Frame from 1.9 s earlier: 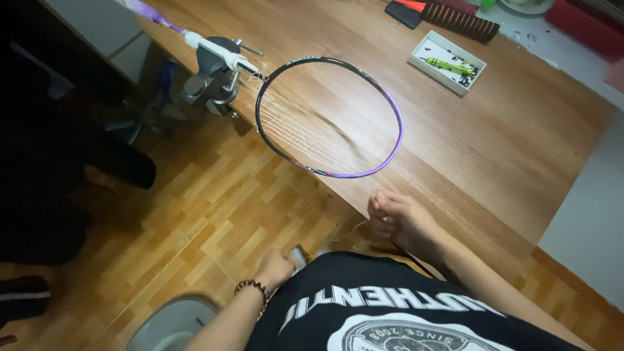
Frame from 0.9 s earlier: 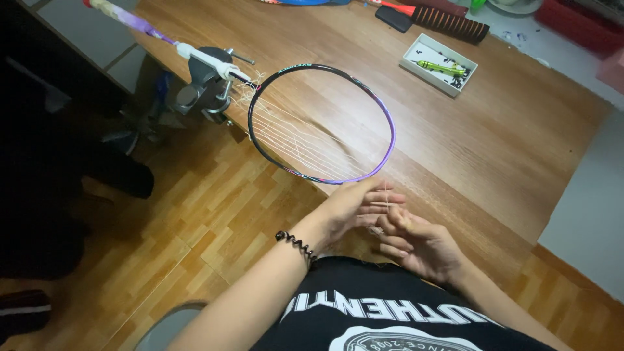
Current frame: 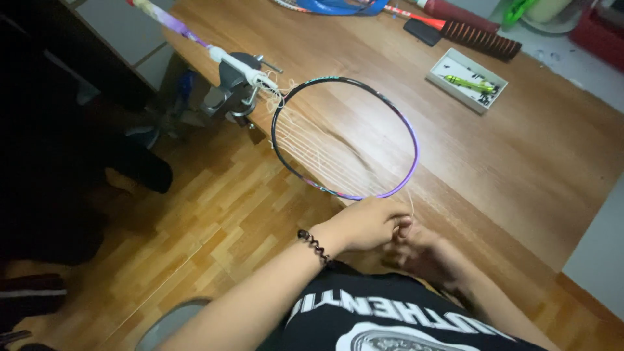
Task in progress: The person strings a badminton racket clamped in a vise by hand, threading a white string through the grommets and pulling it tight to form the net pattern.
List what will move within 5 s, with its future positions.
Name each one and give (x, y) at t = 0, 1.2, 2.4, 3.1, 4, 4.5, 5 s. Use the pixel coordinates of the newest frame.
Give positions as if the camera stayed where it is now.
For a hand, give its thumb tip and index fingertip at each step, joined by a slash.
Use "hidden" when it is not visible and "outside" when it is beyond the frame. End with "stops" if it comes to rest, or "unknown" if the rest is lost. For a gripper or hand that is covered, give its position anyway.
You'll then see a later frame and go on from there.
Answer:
white racket string: (410, 213) (187, 126) (352, 247) (358, 245) (413, 193) (411, 188) (411, 187)
left hand: (402, 223)/(404, 227) (107, 156)/(105, 154) (320, 244)/(318, 234) (320, 259)/(313, 259) (398, 213)/(400, 218) (395, 209)/(397, 215) (392, 211)/(397, 215)
right hand: (401, 235)/(394, 234) (429, 203)/(425, 214) (383, 248)/(383, 257) (387, 244)/(388, 261) (440, 190)/(423, 187) (419, 183)/(420, 182) (418, 178)/(421, 178)

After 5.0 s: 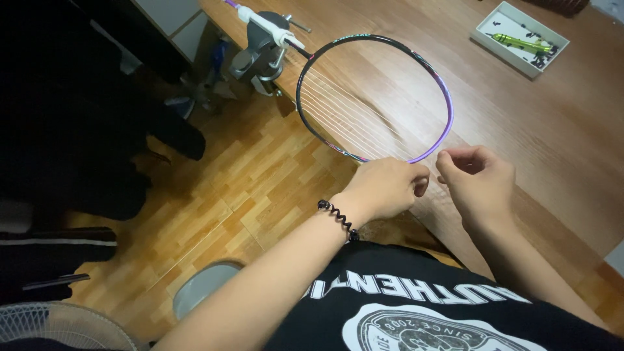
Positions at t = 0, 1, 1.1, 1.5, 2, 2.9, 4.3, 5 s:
white racket string: (434, 164) (426, 153) (425, 155) (400, 123) (325, 74) (312, 74) (296, 74) (294, 82)
left hand: (411, 188)/(417, 193) (404, 190)/(411, 190) (400, 193)/(406, 189) (330, 167)/(338, 161) (323, 73)/(322, 71) (288, 72)/(298, 76) (286, 68)/(295, 73) (285, 72)/(281, 69)
right hand: (443, 154)/(446, 155) (436, 143)/(435, 139) (433, 144)/(434, 142) (427, 105)/(430, 105) (328, 75)/(326, 78) (306, 56)/(313, 63) (291, 64)/(300, 60) outside/(67, 72)

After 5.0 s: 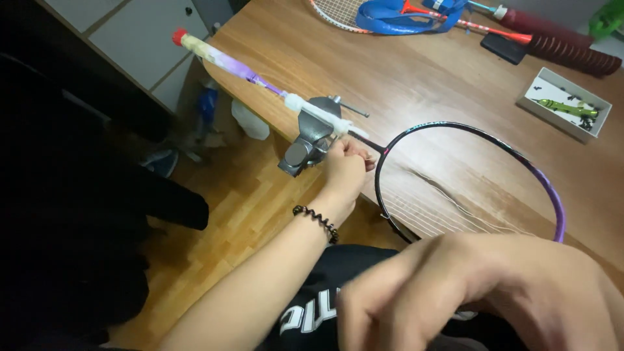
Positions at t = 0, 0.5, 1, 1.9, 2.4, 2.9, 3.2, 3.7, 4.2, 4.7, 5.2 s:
white racket string: (375, 164) (379, 158) (382, 162) (253, 183) (340, 262) (228, 218) (198, 264) (346, 262) (351, 255) (284, 217) (342, 280)
left hand: (362, 152)/(360, 151) (358, 144)/(365, 150) (362, 148)/(366, 154) (134, 168)/(126, 160) (345, 234)/(355, 241) (149, 234)/(149, 250) (66, 320)/(71, 333) (272, 233)/(281, 237) (363, 202)/(371, 210) (236, 246)/(243, 243) (314, 239)/(316, 246)

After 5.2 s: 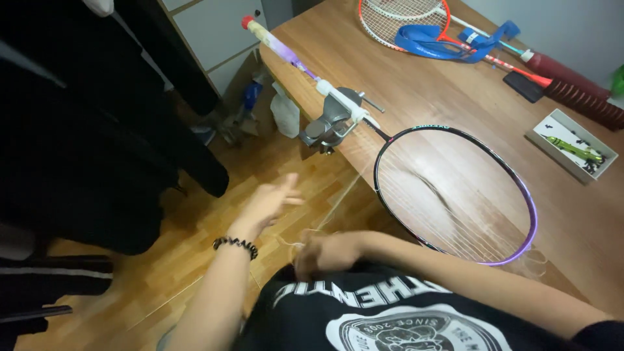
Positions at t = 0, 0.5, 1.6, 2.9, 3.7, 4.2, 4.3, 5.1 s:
white racket string: (314, 230) (246, 157) (286, 179) (284, 201) (293, 198) (257, 172) (277, 181) (287, 163)
left hand: (299, 193)/(300, 204) (183, 172)/(189, 170) (272, 164)/(271, 166) (255, 196)/(267, 207) (256, 177)/(271, 187) (195, 185)/(205, 185) (221, 184)/(228, 185) (258, 173)/(260, 188)
right hand: (312, 263)/(303, 271) (340, 160)/(329, 160) (306, 179)/(298, 183) (289, 223)/(277, 225) (286, 229)/(287, 241) (350, 144)/(339, 142) (336, 157)/(328, 156) (311, 184)/(297, 192)

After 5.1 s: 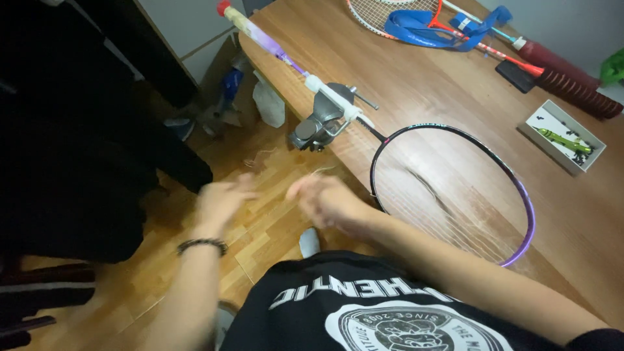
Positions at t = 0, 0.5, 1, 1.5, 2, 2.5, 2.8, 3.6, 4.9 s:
white racket string: (283, 171) (238, 162) (309, 176) (287, 222) (228, 185) (298, 175) (285, 191) (297, 203) (271, 185)
left hand: (251, 179)/(254, 194) (154, 171)/(168, 170) (297, 180)/(308, 173) (285, 177)/(293, 188) (188, 197)/(185, 201) (276, 179)/(285, 173) (242, 184)/(248, 189) (265, 184)/(262, 183) (205, 191)/(211, 192)
right hand: (310, 193)/(295, 201) (334, 151)/(328, 145) (301, 230)/(287, 228) (295, 258)/(289, 265) (334, 154)/(325, 152) (300, 207)/(294, 213) (334, 173)/(328, 169) (305, 229)/(296, 236) (331, 166)/(325, 164)

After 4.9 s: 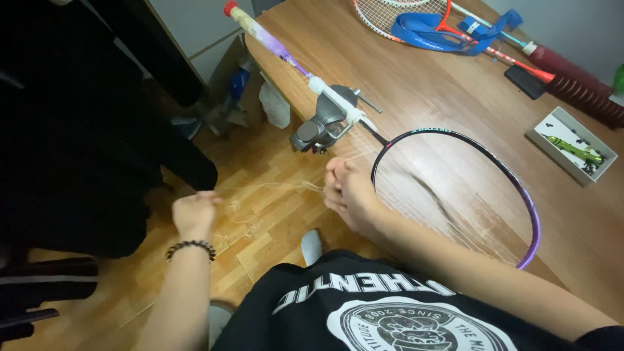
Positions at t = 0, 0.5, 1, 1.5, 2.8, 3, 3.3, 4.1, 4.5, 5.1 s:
white racket string: (273, 187) (337, 194) (355, 182) (364, 191) (353, 198) (354, 200) (363, 201) (395, 150) (393, 156) (432, 196)
left hand: (207, 191)/(213, 192) (345, 159)/(355, 153) (364, 136)/(368, 130) (364, 136)/(369, 131) (358, 151)/(362, 153) (360, 152)/(363, 154) (374, 142)/(368, 137) (390, 139)/(391, 140) (386, 133)/(389, 140) (459, 228)/(463, 233)
right hand: (333, 170)/(327, 168) (327, 231)/(321, 234) (395, 141)/(385, 134) (390, 125)/(385, 126) (382, 134)/(384, 135) (383, 136)/(382, 135) (386, 136)/(385, 135) (408, 142)/(392, 131) (399, 161)/(401, 151) (499, 167)/(493, 165)

